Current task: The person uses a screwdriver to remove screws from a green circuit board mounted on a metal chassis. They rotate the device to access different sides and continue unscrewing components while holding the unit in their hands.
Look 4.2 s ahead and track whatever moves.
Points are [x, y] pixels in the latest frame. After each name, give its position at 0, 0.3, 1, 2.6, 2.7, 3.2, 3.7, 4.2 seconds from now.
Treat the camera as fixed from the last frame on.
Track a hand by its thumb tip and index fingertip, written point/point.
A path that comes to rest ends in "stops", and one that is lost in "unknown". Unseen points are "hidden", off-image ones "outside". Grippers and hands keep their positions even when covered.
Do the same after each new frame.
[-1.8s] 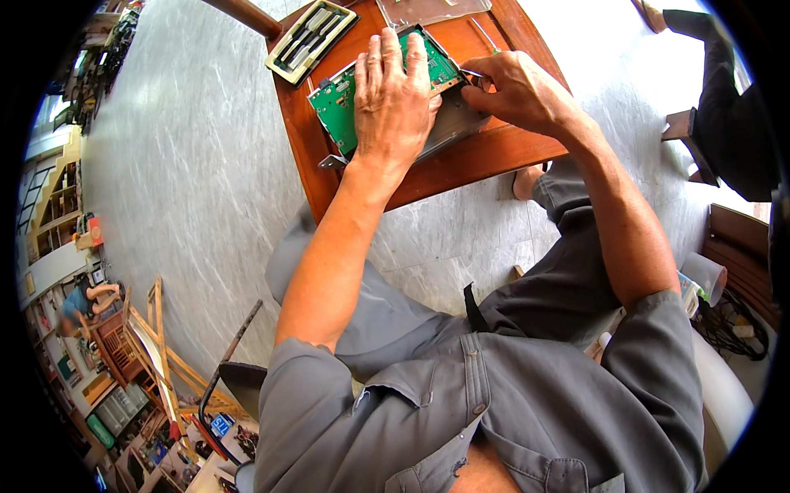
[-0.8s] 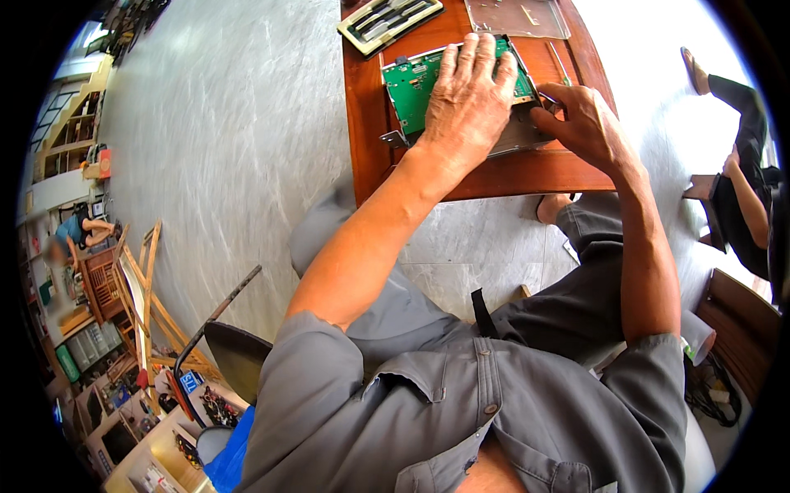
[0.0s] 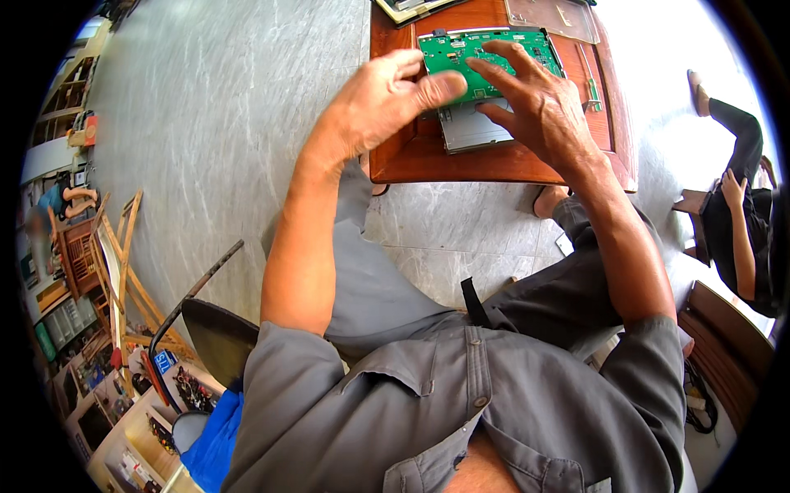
green circuit board on metal chassis: [489, 81] [491, 83] [491, 84] [488, 84] [488, 82] [491, 94] [500, 101] [501, 97]
left hand: [469, 87]/[435, 59] [467, 116]/[432, 70] [443, 111]/[425, 68] [441, 112]/[423, 68] [442, 112]/[423, 67] [428, 69]/[432, 59] [461, 97]/[433, 62] [455, 109]/[431, 59]
right hand: [489, 104]/[474, 61] [485, 98]/[466, 58] [484, 89]/[465, 56] [486, 93]/[464, 59] [487, 93]/[465, 60] [499, 107]/[472, 77] [514, 126]/[489, 91] [516, 138]/[488, 100]

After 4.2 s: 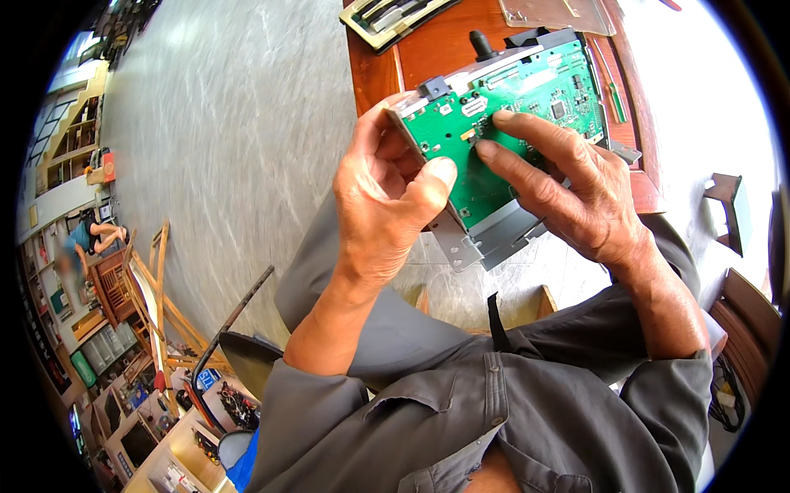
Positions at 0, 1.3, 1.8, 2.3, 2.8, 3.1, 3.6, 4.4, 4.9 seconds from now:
green circuit board on metal chassis: [504, 138] [499, 130] [506, 135] [510, 130] [529, 118] [534, 121] [544, 122] [563, 148] [550, 131]
thin dark-handled screwdriver: hidden [599, 197] [587, 201] [577, 194] [561, 208] [564, 202] [566, 182] [569, 175] [570, 170]
left hand: [449, 165]/[416, 98] [417, 152]/[411, 91] [433, 158]/[408, 88] [441, 169]/[406, 80] [455, 199]/[425, 78] [454, 197]/[432, 83] [507, 217]/[456, 94] [531, 206]/[509, 111] [524, 194]/[486, 104]
right hand: [527, 179]/[487, 149] [549, 186]/[531, 202] [574, 149]/[568, 174] [570, 134]/[572, 173] [606, 122]/[542, 160] [612, 121]/[534, 153] [631, 122]/[540, 148] [644, 130]/[542, 138] [633, 114]/[539, 149]

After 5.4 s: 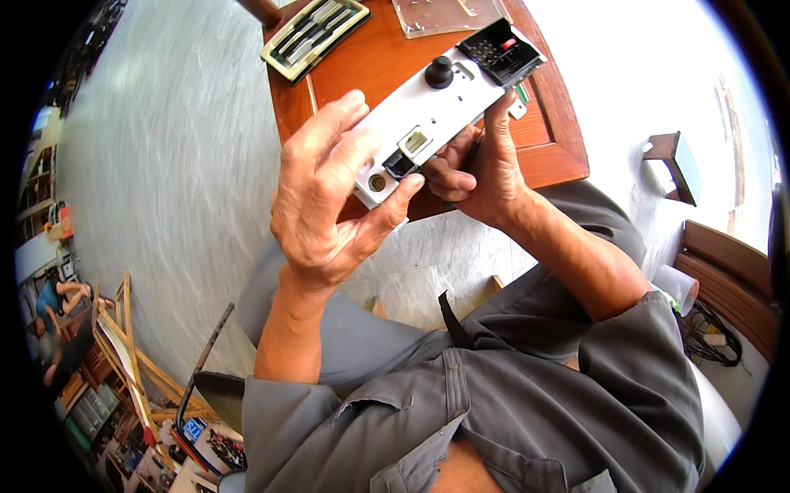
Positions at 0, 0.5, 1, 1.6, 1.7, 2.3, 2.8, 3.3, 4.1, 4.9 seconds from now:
green circuit board on metal chassis: [438, 113] [450, 106] [446, 109] [410, 106] [417, 108] [414, 116] [416, 119] [423, 129] [430, 135] [432, 122]
thin dark-handled screwdriver: [469, 155] [469, 155] [469, 148] [447, 149] [446, 149] [447, 151] [456, 147] [469, 160] stops
left hand: [411, 175]/[379, 126] [408, 186]/[384, 151] [399, 175]/[367, 161] [303, 113]/[295, 96] [303, 109]/[299, 90] [311, 100]/[329, 85] [363, 119]/[348, 86] [375, 131]/[362, 89] [385, 131]/[365, 86] [384, 136]/[364, 89]
right hand: [519, 92]/[421, 139] [510, 90]/[422, 135] [500, 85]/[420, 137] [425, 97]/[431, 128] [417, 103]/[425, 124] [419, 104]/[424, 123] [434, 91]/[440, 111] [440, 112]/[437, 133] [447, 115]/[461, 158] [451, 111]/[468, 151]

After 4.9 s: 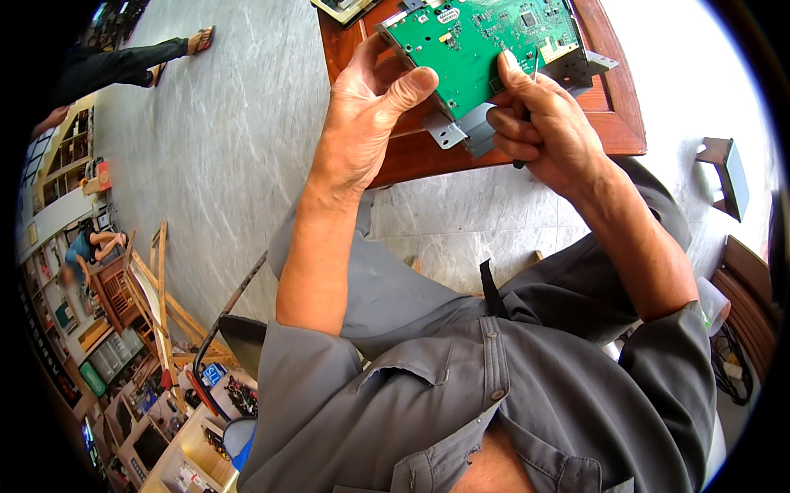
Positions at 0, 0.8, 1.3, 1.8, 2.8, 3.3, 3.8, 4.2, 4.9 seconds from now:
green circuit board on metal chassis: [488, 55] [490, 49] [488, 51] [475, 67] [461, 67] [464, 62] [486, 62] [467, 63] [454, 50]
thin dark-handled screwdriver: [527, 113] [521, 112] [518, 108] [510, 109] hidden hidden hidden hidden hidden
green-handled screwdriver: [577, 40] [577, 40] [577, 40] [577, 40] [577, 40] [577, 40] [577, 40] [577, 40] [571, 60]
left hand: [437, 70]/[417, 30] [423, 69]/[409, 34] [404, 61]/[395, 40] [394, 93]/[395, 73] [492, 148]/[507, 148] [484, 134]/[507, 150] [557, 141]/[544, 140] [526, 80]/[506, 48] [531, 55]/[500, 34]
right hand: [508, 57]/[524, 100] [494, 54]/[507, 93] [484, 69]/[502, 98] [470, 83]/[478, 105] [461, 59]/[467, 28] [460, 54]/[470, 37] outside [577, 7]/[578, 13] [564, 42]/[575, 49]

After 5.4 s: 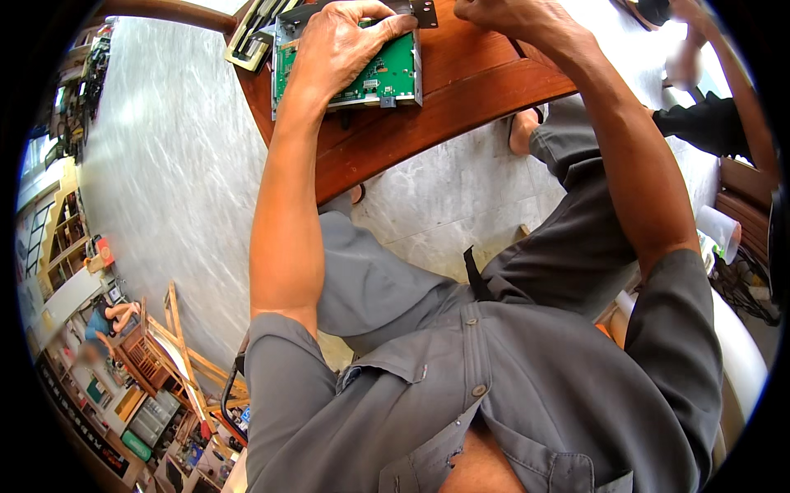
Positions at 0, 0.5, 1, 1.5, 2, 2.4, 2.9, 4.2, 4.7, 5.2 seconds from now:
green-handled screwdriver: [447, 19] outside [314, 39] [268, 77] [275, 77] [299, 66] [409, 50] [441, 49] [463, 46] [454, 41]
left hand: [412, 22]/[396, 22] [415, 25]/[414, 22] [419, 29]/[426, 31] [420, 29]/[432, 31] [418, 28]/[425, 29] [418, 29]/[418, 32] [422, 31]/[417, 33] [429, 25]/[409, 31] [426, 26]/[411, 30] [405, 34]/[399, 24]
right hand: outside outside outside outside outside [417, 14]/[440, 17] [461, 37]/[461, 32] [472, 52]/[464, 42] [508, 52]/[504, 37] [500, 55]/[497, 34]

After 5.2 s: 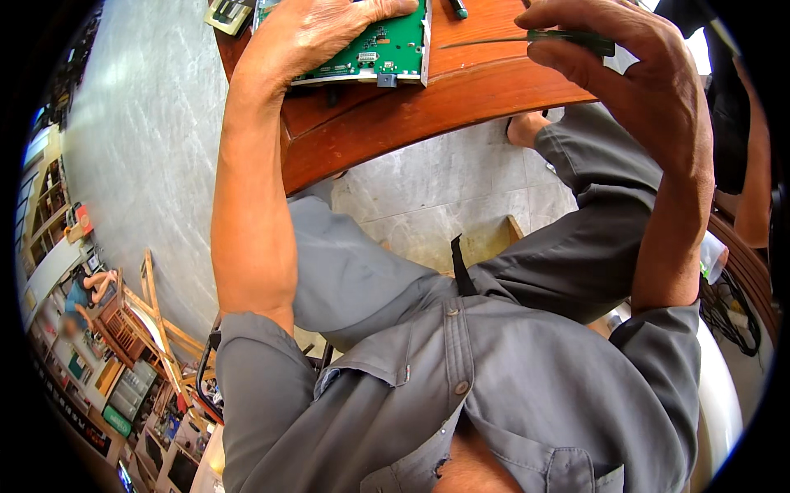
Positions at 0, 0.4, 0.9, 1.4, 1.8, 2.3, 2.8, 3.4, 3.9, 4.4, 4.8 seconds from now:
green-handled screwdriver: [541, 38] [499, 29] [475, 4] outside outside [415, 4] [474, 48] [494, 67] [483, 64] [499, 24] [485, 43]
left hand: [416, 4]/outside outside [398, 25]/outside [417, 78]/outside [411, 72]/outside [405, 69]/outside [408, 71]/outside [406, 75]/outside [379, 106]/[380, 4] [334, 90]/[323, 3] [352, 70]/outside
right hand: [536, 48]/[536, 23] [484, 43]/[500, 12] [444, 14]/outside outside [378, 12]/outside [398, 29]/[418, 12] [451, 60]/[441, 41] [485, 72]/[454, 55] [465, 72]/[451, 51] [451, 15]/[473, 7] [464, 55]/[483, 53]

